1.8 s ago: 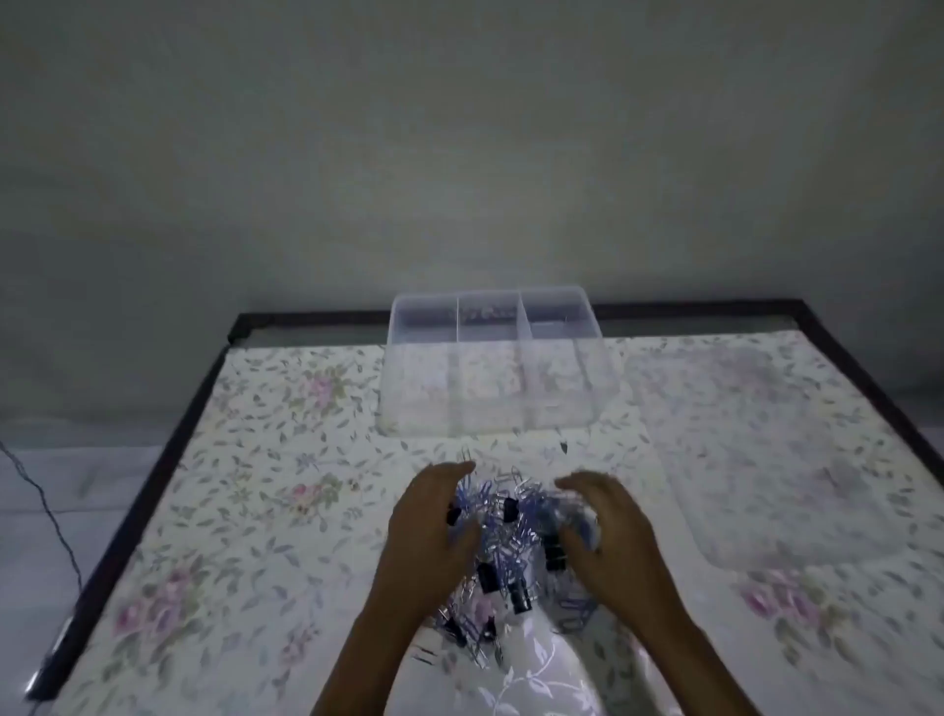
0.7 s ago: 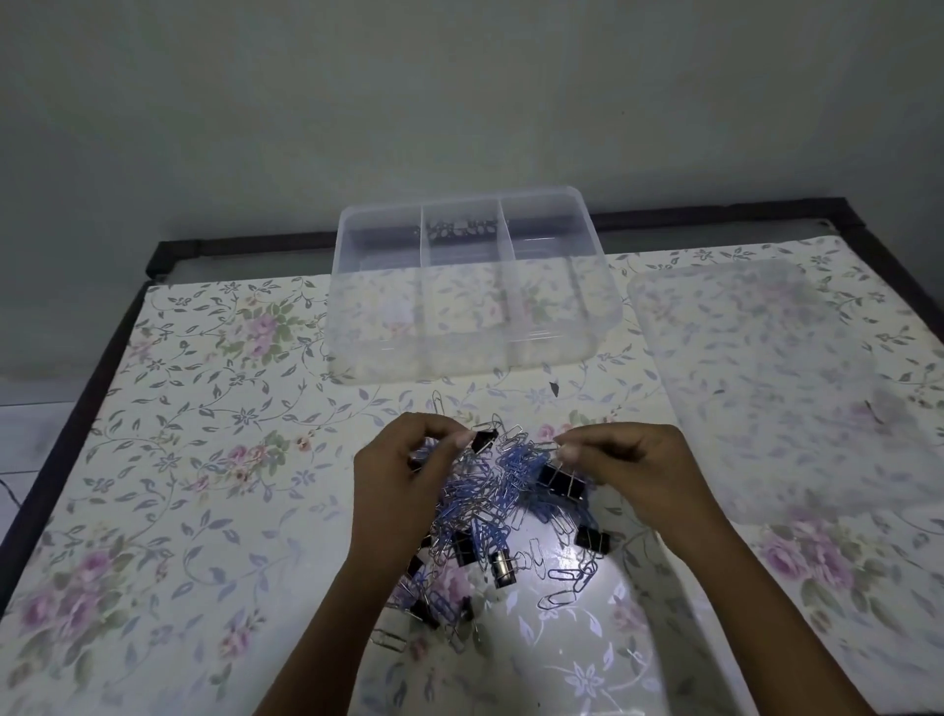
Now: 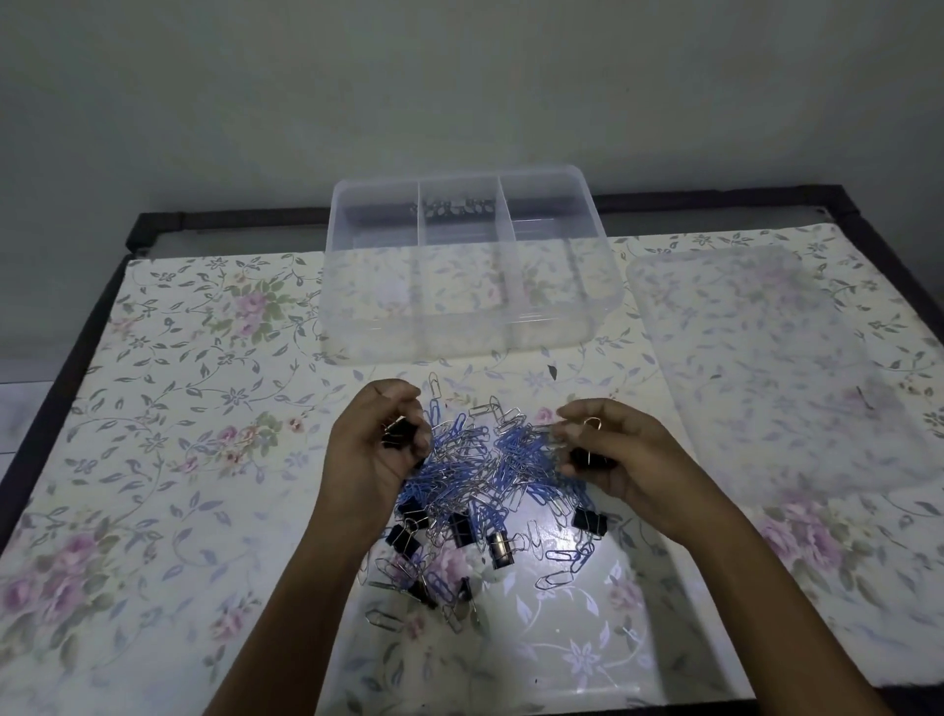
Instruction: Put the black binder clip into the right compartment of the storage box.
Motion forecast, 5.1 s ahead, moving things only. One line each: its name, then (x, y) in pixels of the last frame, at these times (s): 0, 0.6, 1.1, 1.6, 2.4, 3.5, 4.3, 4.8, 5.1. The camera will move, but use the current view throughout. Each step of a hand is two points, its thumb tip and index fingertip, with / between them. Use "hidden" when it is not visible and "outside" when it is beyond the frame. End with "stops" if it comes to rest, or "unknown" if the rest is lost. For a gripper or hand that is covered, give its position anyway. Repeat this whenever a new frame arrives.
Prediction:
first bunch of black binder clips: (592, 455) (610, 443) (631, 493) (632, 461) (618, 458) (558, 415) (542, 301) stops
second bunch of black binder clips: (500, 549) (500, 549) (500, 549) (500, 549) (500, 549) (500, 549) (500, 549) (519, 541) (523, 520)
left hand: (410, 399)/(413, 401) (476, 458)/(474, 447) (481, 521)/(475, 482) (472, 555)/(469, 521) (391, 371)/(414, 384) (430, 360)/(419, 307) (406, 412)/(394, 354) (459, 545)/(463, 495) (460, 613)/(479, 571)
right hand: (563, 429)/(560, 418) (583, 458)/(565, 442) (600, 558)/(578, 513) (588, 469)/(591, 476) (575, 425)/(576, 426) (553, 363)/(531, 371) (556, 394)/(542, 378) (518, 540)/(486, 511) (501, 517)/(487, 514)

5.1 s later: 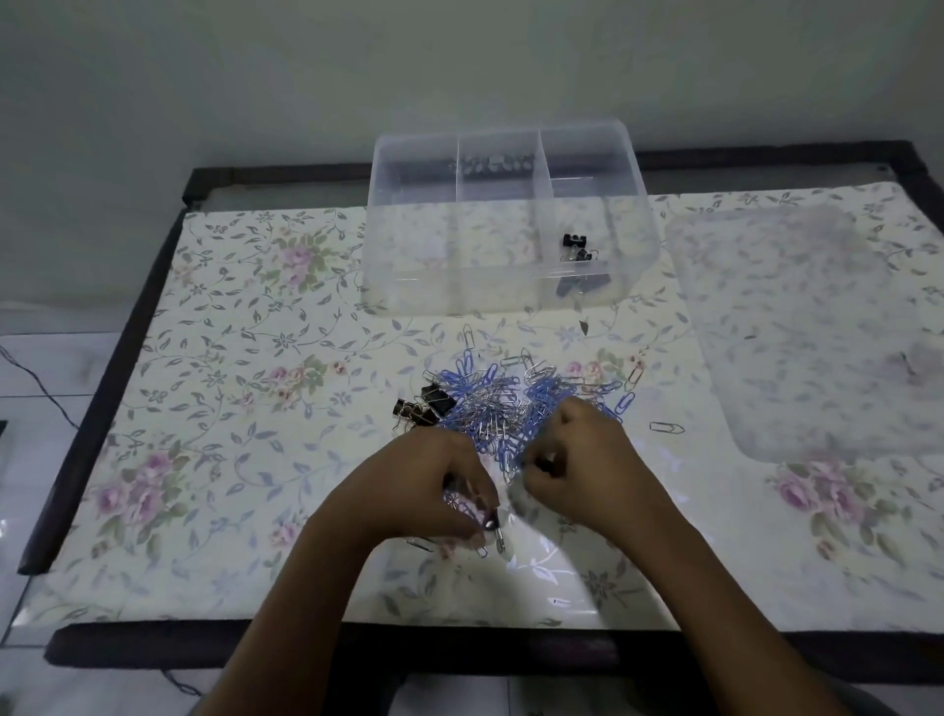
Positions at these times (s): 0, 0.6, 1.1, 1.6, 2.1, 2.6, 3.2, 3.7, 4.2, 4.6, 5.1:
second bunch of black binder clips: (550, 462) (571, 410) (550, 412) (530, 415) (507, 417) (586, 397) (533, 410) (610, 312) (580, 236) (596, 246) (596, 246)
third bunch of black binder clips: (425, 406) (425, 406) (425, 406) (425, 406) (425, 406) (425, 406) (425, 406) (425, 406) (425, 406) (401, 411) (418, 408)
left hand: (490, 536)/(508, 503) (448, 408)/(433, 380) (439, 400)/(437, 411) (442, 455)/(455, 426) (471, 481)/(479, 449) (423, 370)/(417, 380) (514, 367)/(531, 346) (467, 357)/(448, 266) (402, 346)/(394, 315) (424, 421)/(416, 390) (442, 413)/(434, 388)
right hand: (529, 457)/(517, 455) (560, 385)/(542, 392) (452, 496)/(443, 464) (472, 488)/(466, 474) (492, 448)/(524, 437) (575, 363)/(565, 376) (528, 376)/(513, 378) (594, 280)/(582, 282) (574, 246)/(565, 229) (420, 529)/(438, 496) (445, 533)/(442, 518)

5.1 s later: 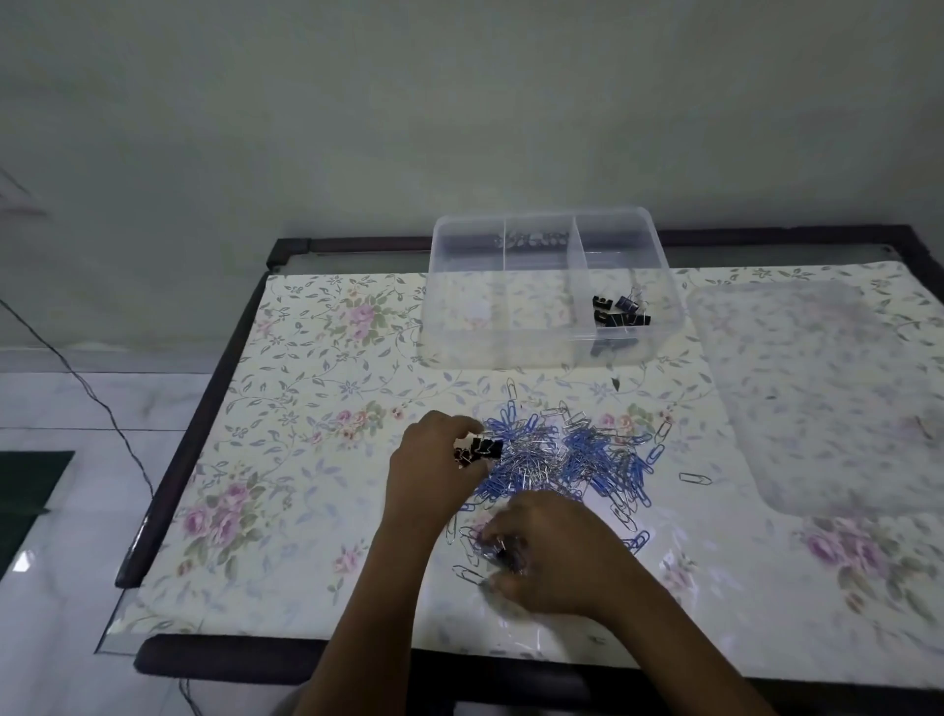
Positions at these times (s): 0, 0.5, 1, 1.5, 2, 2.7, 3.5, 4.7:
third bunch of black binder clips: (478, 450) (486, 414) (454, 459) (458, 474) (485, 437) (514, 436) (516, 430) (569, 430)
left hand: (490, 457)/(482, 434) (474, 383)/(473, 398) (457, 431)/(442, 426) (447, 482)/(453, 462) (476, 438)/(486, 426) (502, 435)/(505, 418) (504, 412)/(518, 389) (529, 357)/(530, 330)
right hand: (495, 566)/(491, 553) (519, 474)/(508, 465) (477, 471)/(477, 446) (475, 486)/(469, 476) (497, 454)/(491, 425) (521, 452)/(511, 429) (513, 456)/(508, 436) (566, 393)/(548, 394)

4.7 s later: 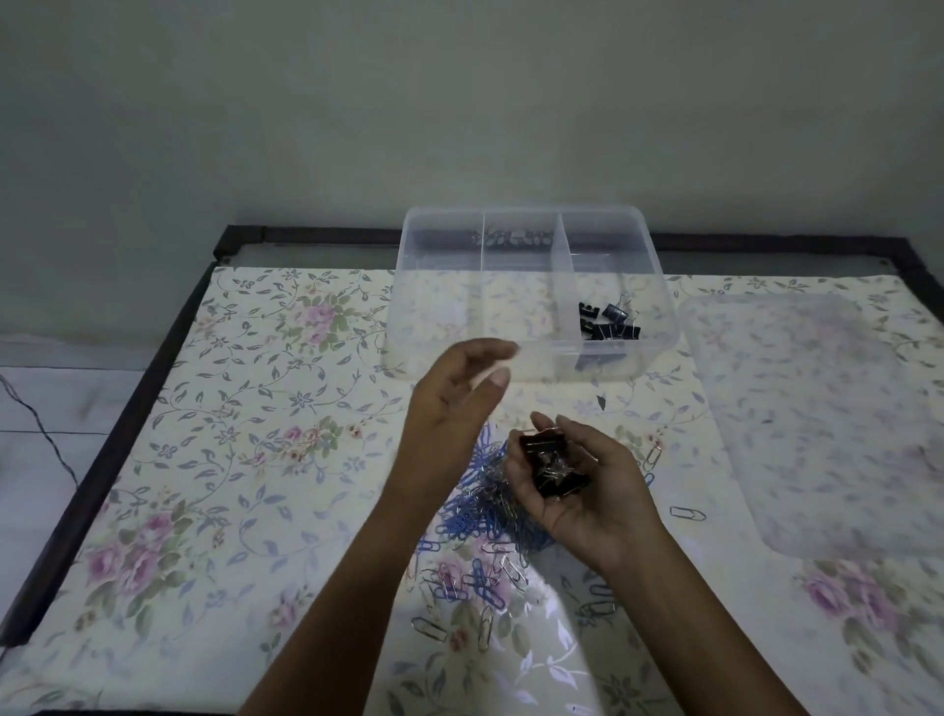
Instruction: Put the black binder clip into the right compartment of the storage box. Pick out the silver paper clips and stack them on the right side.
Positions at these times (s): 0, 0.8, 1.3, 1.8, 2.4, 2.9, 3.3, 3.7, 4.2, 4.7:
third bunch of black binder clips: (552, 462) (603, 319) stops
pile of blue and silver paper clips: (499, 509) (499, 509) (565, 510) (551, 496) (535, 497) (515, 495) (501, 488) (495, 480) stops
left hand: (507, 377)/(510, 344) (497, 428)/(474, 346) (549, 580)/(529, 483) (555, 518)/(533, 434) (563, 523)/(563, 435) (558, 477)/(521, 415) (608, 532)/(601, 451) (601, 522)/(589, 440) (598, 517)/(586, 436) (600, 510)/(592, 435)
right hand: (549, 419)/(528, 420) (614, 336)/(611, 307) (556, 618)/(530, 558) (633, 504)/(609, 479) (657, 489)/(627, 459) (639, 475)/(610, 422) (660, 469)/(640, 427) (698, 469)/(672, 422) (698, 488)/(658, 463) (662, 490)/(648, 439)

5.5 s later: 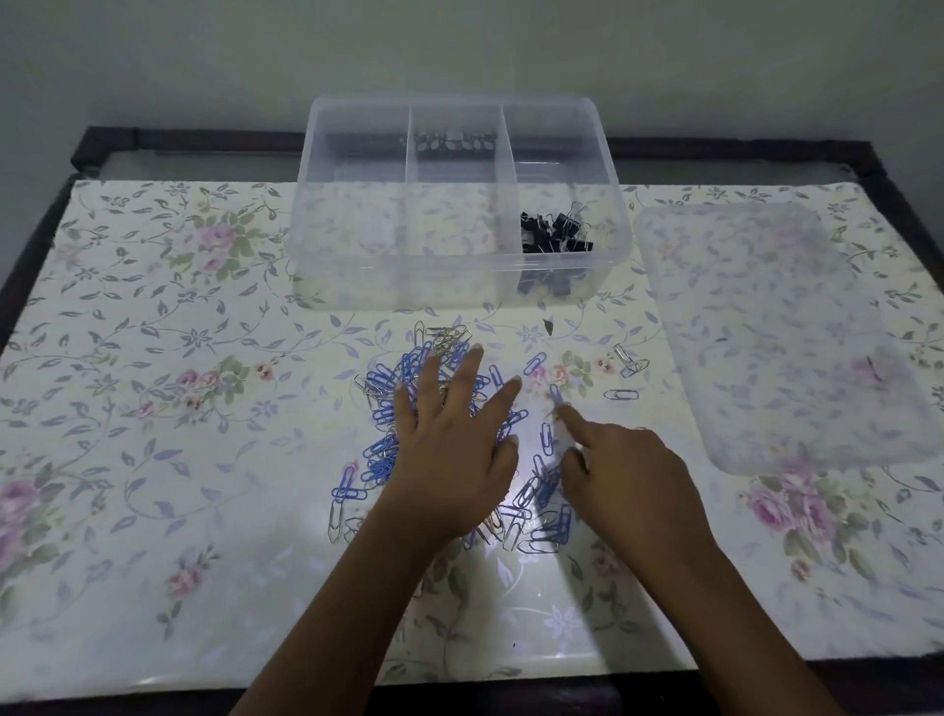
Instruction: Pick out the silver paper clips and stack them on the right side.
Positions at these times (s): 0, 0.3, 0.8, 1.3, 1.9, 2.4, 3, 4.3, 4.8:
silver paper clip: hidden hidden (562, 423) (542, 406) (564, 405) (626, 390) hidden hidden (622, 393)
left hand: (514, 429)/(516, 362) (544, 458)/(551, 378) (537, 450)/(553, 401) (508, 431)/(534, 368) (505, 421)/(515, 367) (534, 453)/(526, 422) (483, 441)/(485, 398) (514, 456)/(517, 437) (501, 452)/(509, 418)
right hand: (570, 425)/(553, 364) (612, 428)/(586, 370) (591, 427)/(567, 381) (561, 431)/(532, 385) (565, 409)/(548, 360) (599, 420)/(628, 369) (551, 421)/(561, 387) (585, 450)/(569, 457) (587, 482)/(556, 501)

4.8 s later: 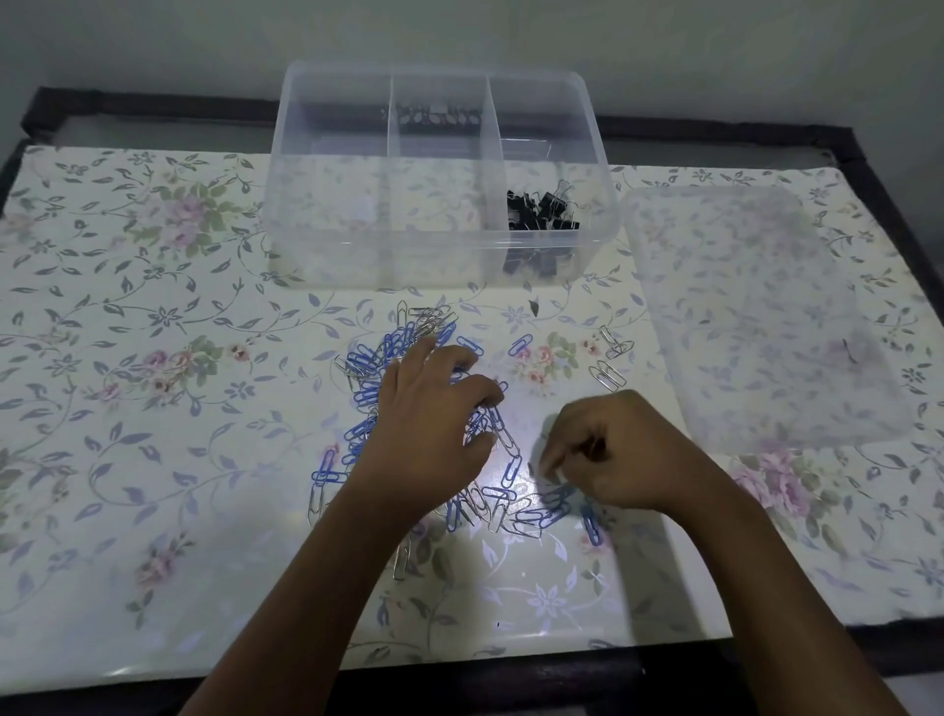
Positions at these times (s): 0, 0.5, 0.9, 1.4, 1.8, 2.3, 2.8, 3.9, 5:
pile of blue and silver paper clips: (413, 399) (413, 399) (413, 399) (426, 404) (430, 405) stops
silver paper clip: hidden hidden hidden (484, 433) (487, 432) (510, 405) (544, 407) (570, 364) (570, 364)
left hand: (486, 434)/(493, 400) (472, 417)/(473, 384) (461, 412)/(496, 368) (452, 411)/(461, 365) (451, 401)/(454, 365) (442, 404)/(463, 368) (470, 419)/(474, 369) (500, 473)/(489, 346) (470, 397)/(453, 337)
right hand: (572, 464)/(540, 482) (512, 440)/(532, 431) (518, 435)/(489, 428) (528, 430)/(492, 425) (518, 443)/(484, 439) (553, 408)/(520, 398) (518, 423)/(527, 397) (536, 495)/(578, 455) (513, 449)/(569, 439)

